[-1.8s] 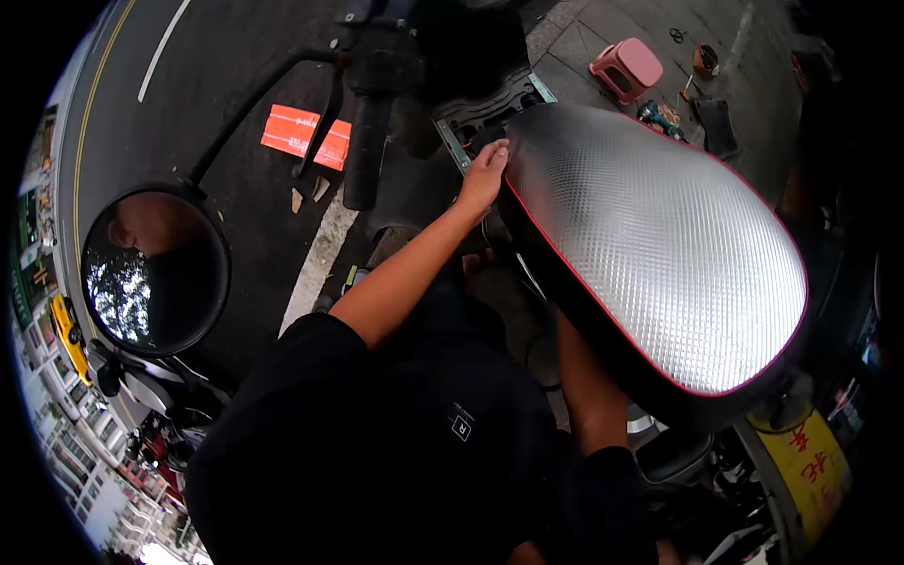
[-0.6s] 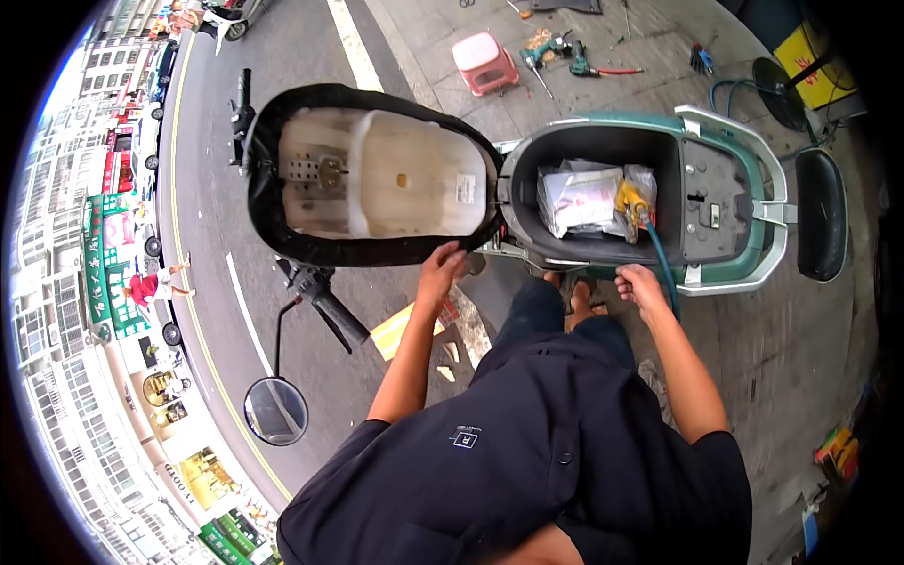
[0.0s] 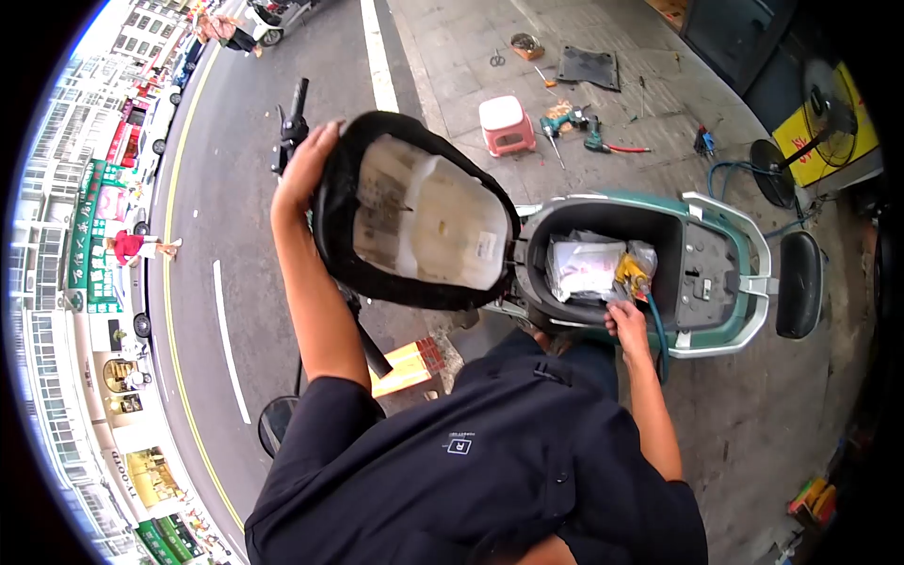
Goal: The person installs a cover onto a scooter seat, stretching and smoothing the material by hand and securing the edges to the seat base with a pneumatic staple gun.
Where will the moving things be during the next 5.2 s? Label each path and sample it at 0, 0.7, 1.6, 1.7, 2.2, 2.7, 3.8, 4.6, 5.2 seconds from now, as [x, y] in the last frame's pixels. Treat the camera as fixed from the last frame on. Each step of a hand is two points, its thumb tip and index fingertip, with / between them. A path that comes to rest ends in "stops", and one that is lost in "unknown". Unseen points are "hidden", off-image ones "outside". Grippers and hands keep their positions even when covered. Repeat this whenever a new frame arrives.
scooter seat with silver and black cover: [417, 212] [580, 242] [604, 240] [612, 263] [599, 265] [545, 229] [404, 235] stops
left hand: [338, 128]/[341, 123] [552, 135]/[558, 118] [563, 113]/[577, 126] [562, 122]/[578, 124] [576, 111]/[576, 144] [498, 73]/[507, 90] [391, 143]/[390, 140] stops
right hand: [611, 305]/[606, 308] [611, 226]/[618, 197] [646, 317]/[653, 305] [662, 351]/[669, 339] [660, 378]/[665, 370] [578, 213]/[580, 202] [424, 140]/[430, 133] [628, 260]/[632, 259] [634, 263]/[637, 261]

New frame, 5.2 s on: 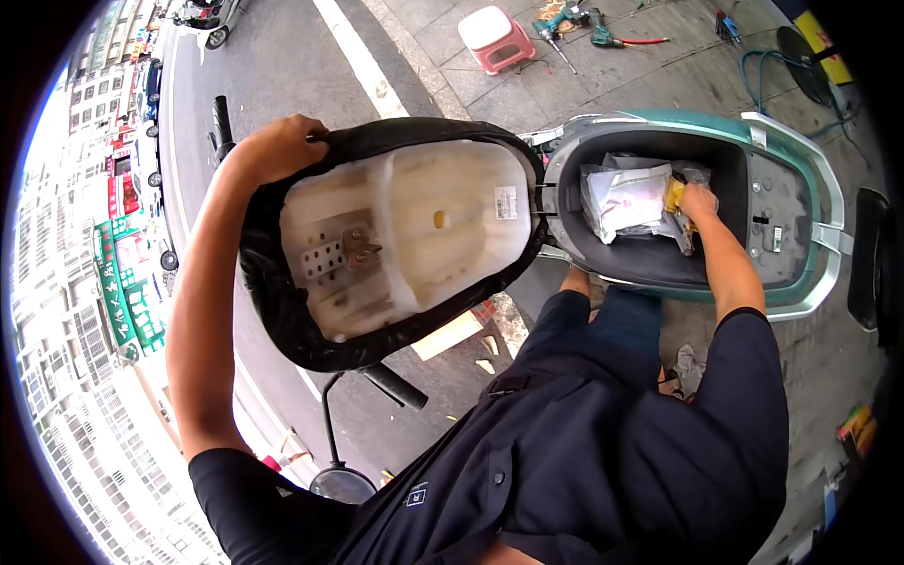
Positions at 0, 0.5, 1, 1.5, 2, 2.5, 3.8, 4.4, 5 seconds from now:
yellow pneumatic staple gun: [679, 205] [647, 193] [338, 158] [324, 181] [338, 164] [345, 174] [558, 133] [450, 130] [433, 134]
left hand: [320, 150]/[321, 135] [324, 144]/[311, 128] [325, 149]/[314, 129] [323, 155]/[313, 134] [323, 152]/[313, 133] [324, 151]/[315, 132] [386, 122]/[373, 114] [384, 127]/[376, 119] [384, 125]/[380, 120]
right hand: [687, 195]/[689, 190] [645, 197]/[647, 187] [422, 159]/[416, 136] [405, 172]/[397, 149] [400, 169]/[395, 153] [408, 170]/[379, 140] [567, 155]/[578, 158] [462, 151]/[454, 126] [450, 155]/[434, 130]

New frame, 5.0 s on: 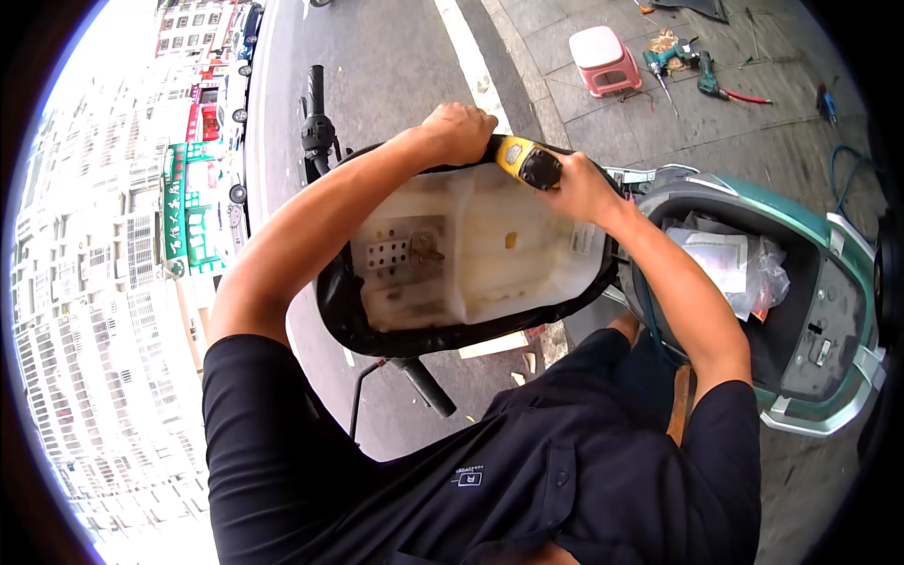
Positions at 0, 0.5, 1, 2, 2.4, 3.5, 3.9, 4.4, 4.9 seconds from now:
scooter seat with silver and black cover: [466, 250] [482, 248] [475, 246] [437, 243] [444, 266] [498, 270] [497, 252] [467, 249] [486, 242]
yellow pneumatic staple gun: [530, 164] [629, 164] [687, 248] [708, 283] stops
left hand: [482, 138]/[478, 130] [497, 140]/[502, 128] [575, 172]/[579, 150] [624, 169]/[622, 163] [646, 232]/[651, 237] [592, 205]/[600, 198] [609, 266]/[618, 261] [638, 132]/[630, 132] [617, 190]/[603, 189]
right hand: [541, 187]/[530, 157] [616, 175]/[627, 185] [691, 268]/[696, 272] [653, 203]/[660, 200] [619, 197]/[633, 185] [620, 200]/[627, 196] [617, 198]/[628, 196] [621, 193]/[622, 198] [617, 201]/[618, 204]

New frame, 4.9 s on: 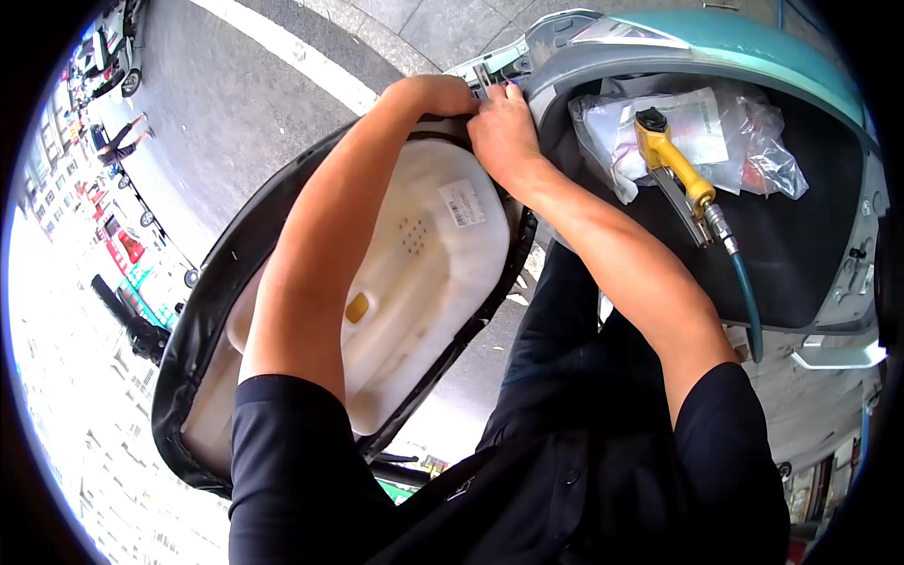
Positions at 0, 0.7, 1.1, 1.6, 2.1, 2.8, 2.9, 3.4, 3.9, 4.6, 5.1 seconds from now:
scooter seat with silver and black cover: [346, 299] [337, 301] [339, 306] [317, 320] [316, 323] [319, 323] [321, 324] [319, 325] [307, 328] [325, 322] [318, 330]
yellow pneumatic staple gun: [674, 169] [672, 171] [654, 176] [611, 128] [533, 63] [506, 115] [504, 115] [508, 114] [513, 109] [506, 116] [583, 211]
left hand: [477, 103]/[460, 110] [482, 114]/[463, 108] [480, 116]/[463, 108] [471, 117]/[473, 105] [465, 120]/[470, 108] [462, 115]/[465, 105] [462, 116]/[465, 106] [460, 116]/[464, 106] [454, 116]/[449, 109] [446, 114]/[447, 107] [357, 85]/[336, 86]
right hand: [479, 128]/[486, 128] [673, 135]/[682, 129] [638, 182]/[648, 170] unknown

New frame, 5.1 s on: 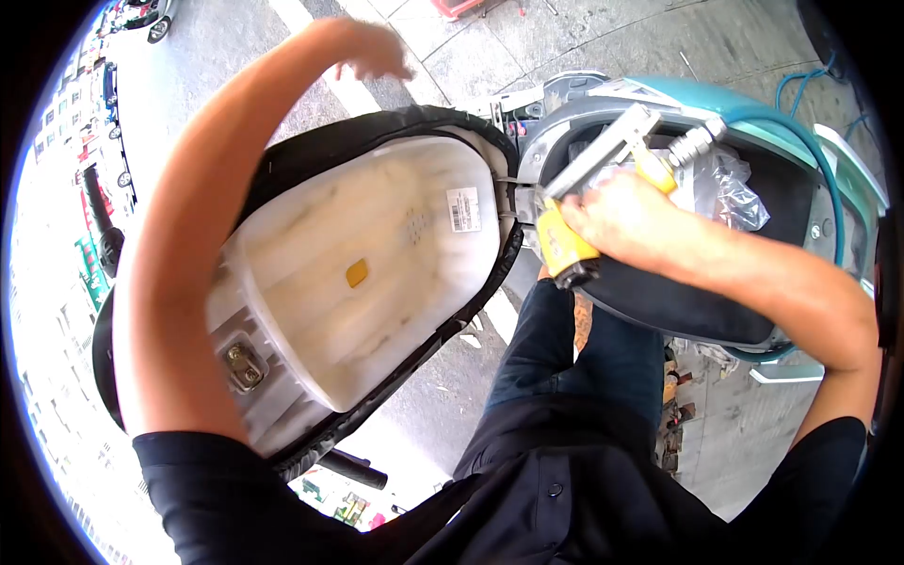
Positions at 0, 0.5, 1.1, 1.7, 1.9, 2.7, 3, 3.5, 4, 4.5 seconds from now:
scooter seat with silver and black cover: [318, 282] [349, 269] [327, 273] [317, 264] [313, 264] [289, 347] [291, 386] [306, 507] [286, 430] outside
yellow pneumatic staple gun: [586, 212] [644, 203] [640, 179] stops
left hand: [413, 78]/[389, 75] [427, 136]/[428, 105] [253, 154]/[283, 183] [267, 141]/[309, 153] [269, 133]/[309, 146] [75, 433]/[84, 353] [106, 416]/[122, 371] [252, 546]/[237, 486] outside/[303, 543] [393, 542]/[316, 519]
right hand: [591, 218]/[584, 203] [633, 209]/[633, 202] [493, 142]/[496, 110] [482, 120]/[472, 105] [480, 118]/[475, 105] [553, 262]/[556, 251] [472, 379]/[469, 351] [393, 404]/[394, 384] [393, 404]/[395, 388] [468, 446]/[458, 411]

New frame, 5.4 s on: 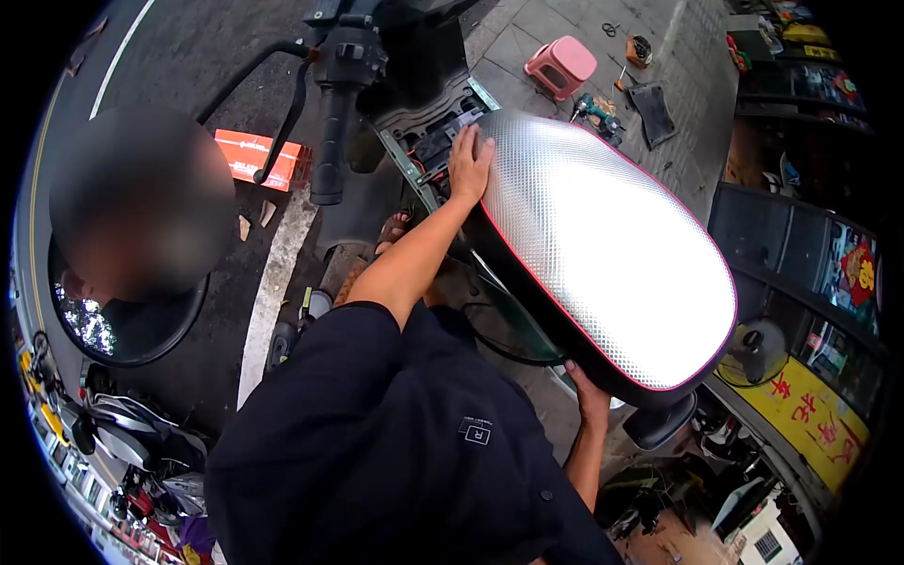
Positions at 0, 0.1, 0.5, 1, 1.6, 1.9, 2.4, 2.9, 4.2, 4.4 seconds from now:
scooter seat with silver and black cover: [607, 254] [607, 254] [603, 240] [607, 224] [526, 78] [501, 62] [472, 46] [456, 38] [459, 40] [453, 36]
left hand: [491, 143]/[475, 127] [480, 139]/[466, 127] [452, 132]/[451, 142] [440, 137]/[441, 146] [446, 161]/[437, 123] [436, 142]/[430, 124] [428, 140]/[419, 127] [419, 146]/[412, 138] [415, 137]/[409, 140] [415, 136]/[407, 140]
right hand: [567, 363]/[580, 345] [567, 365]/[581, 345] [568, 353]/[583, 332] [577, 321]/[583, 304] [511, 159]/[514, 140] [460, 190]/[463, 190] [422, 154]/[413, 154] [419, 144]/[411, 149] [579, 242]/[583, 241] [572, 224]/[571, 227]

